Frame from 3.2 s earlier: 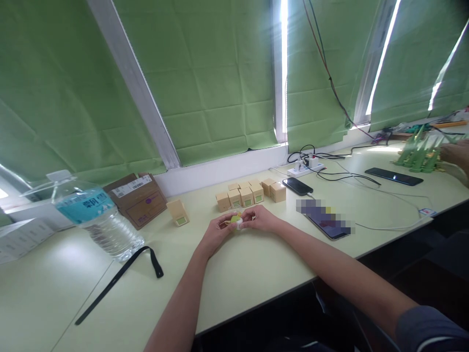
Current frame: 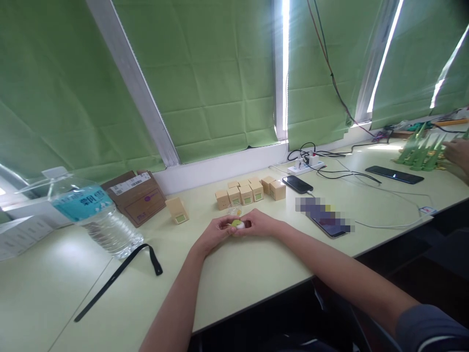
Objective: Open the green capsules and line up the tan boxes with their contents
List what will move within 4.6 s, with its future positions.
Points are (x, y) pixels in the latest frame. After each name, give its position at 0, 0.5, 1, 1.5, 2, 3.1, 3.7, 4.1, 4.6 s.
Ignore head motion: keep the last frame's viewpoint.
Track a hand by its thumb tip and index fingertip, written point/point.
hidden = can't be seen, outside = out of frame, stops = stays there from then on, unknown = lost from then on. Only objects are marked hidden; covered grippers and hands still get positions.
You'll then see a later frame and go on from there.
right hand: (235, 236)/(251, 231) (237, 232)/(250, 231) (240, 224)/(248, 224) (237, 231)/(245, 230) (240, 228)/(246, 229) (239, 230)/(250, 229) (240, 230)/(249, 227) (239, 225)/(246, 225) (242, 223)/(240, 221)

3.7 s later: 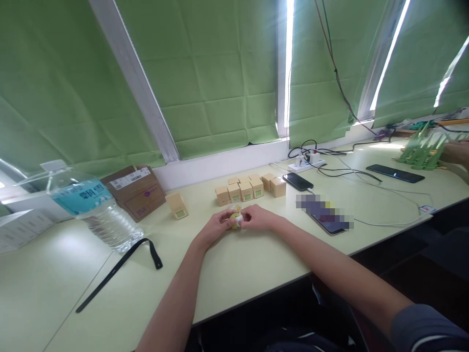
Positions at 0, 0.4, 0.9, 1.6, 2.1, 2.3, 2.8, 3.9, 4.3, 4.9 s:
right hand: (240, 226)/(249, 224) (239, 221)/(246, 221) (241, 219)/(240, 217) (241, 215)/(237, 216) (239, 212)/(238, 220) (240, 214)/(237, 219) (245, 217)/(242, 218) (247, 219)/(238, 217) (251, 225)/(234, 215) (244, 217)/(237, 214)

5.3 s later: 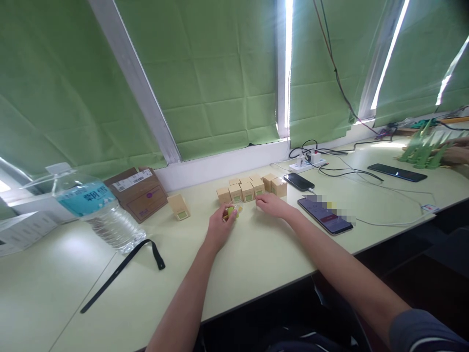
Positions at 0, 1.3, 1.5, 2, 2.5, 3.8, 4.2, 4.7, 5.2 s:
green capsule: (230, 211) (233, 214) (236, 215) (240, 207) (239, 205) (240, 208) (241, 210) (240, 211) (239, 208)
right hand: (259, 202)/(259, 210) (250, 206)/(248, 205) (240, 228)/(239, 219) (239, 217)/(243, 216) (239, 212)/(244, 215) (241, 220)/(237, 203) (242, 222)/(237, 206) (241, 223)/(235, 207) (240, 220)/(238, 202)

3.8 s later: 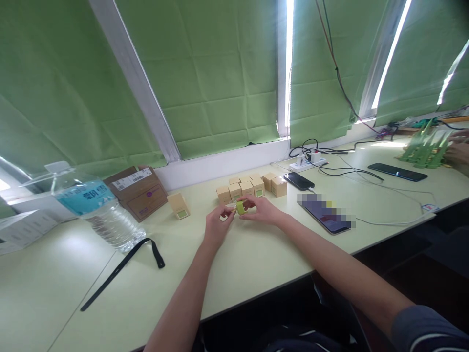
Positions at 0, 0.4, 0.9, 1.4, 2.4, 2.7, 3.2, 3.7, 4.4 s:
green capsule: (240, 207) (241, 209) (240, 210) (239, 207) (237, 209) (240, 212) (240, 212) (224, 208) (221, 224)
yellow rubber band: hidden hidden hidden hidden hidden hidden hidden (245, 222) (247, 246)
left hand: (234, 212)/(234, 212) (236, 214)/(235, 216) (236, 215)/(235, 217) (235, 212)/(236, 208) (242, 217)/(236, 203) (244, 221)/(239, 208) (246, 219)/(239, 208) (231, 209)/(226, 205) (225, 228)/(215, 231)
right hand: (241, 219)/(237, 202) (242, 221)/(237, 205) (241, 222)/(235, 206) (240, 219)/(238, 201) (242, 211)/(241, 206) (242, 216)/(241, 215) (243, 214)/(245, 214) (248, 218)/(248, 219) (245, 240)/(247, 241)

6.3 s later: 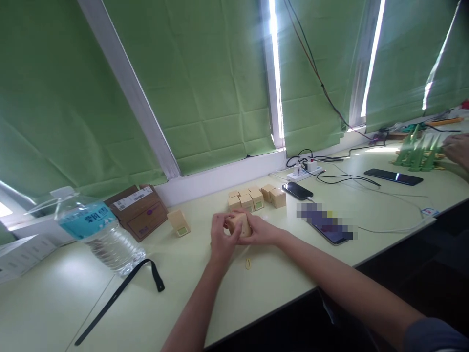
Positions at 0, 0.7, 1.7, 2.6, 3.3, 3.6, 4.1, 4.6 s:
small tan box: (240, 226) (246, 221) (238, 224) (235, 225) (238, 227) (238, 230) (238, 228) (244, 212)
left hand: (237, 219)/(232, 217) (239, 224)/(240, 213) (228, 218)/(234, 213) (241, 228)/(235, 215) (244, 234)/(233, 222) (246, 236)/(232, 226) (245, 234)/(231, 225) (237, 223)/(229, 226)
right hand: (238, 242)/(234, 211) (250, 229)/(239, 212) (241, 232)/(235, 210) (238, 236)/(236, 215) (243, 240)/(236, 220) (244, 242)/(237, 223) (244, 242)/(239, 227) (242, 221)/(243, 207)

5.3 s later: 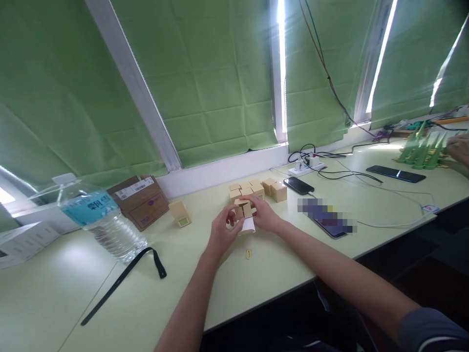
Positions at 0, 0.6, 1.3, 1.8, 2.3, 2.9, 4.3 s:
small tan box: (245, 212) (244, 219) (242, 218) (244, 219) (242, 219) (241, 220) (237, 220)
left hand: (242, 220)/(238, 208) (241, 220)/(236, 216) (233, 218)/(236, 215) (235, 218)/(239, 220) (236, 218)/(237, 219) (237, 218)/(240, 217) (221, 211)/(222, 208)
right hand: (244, 218)/(239, 200) (244, 234)/(234, 205) (241, 221)/(234, 207) (242, 223)/(234, 209) (242, 222)/(233, 206) (241, 221)/(234, 207) (241, 214)/(234, 207)

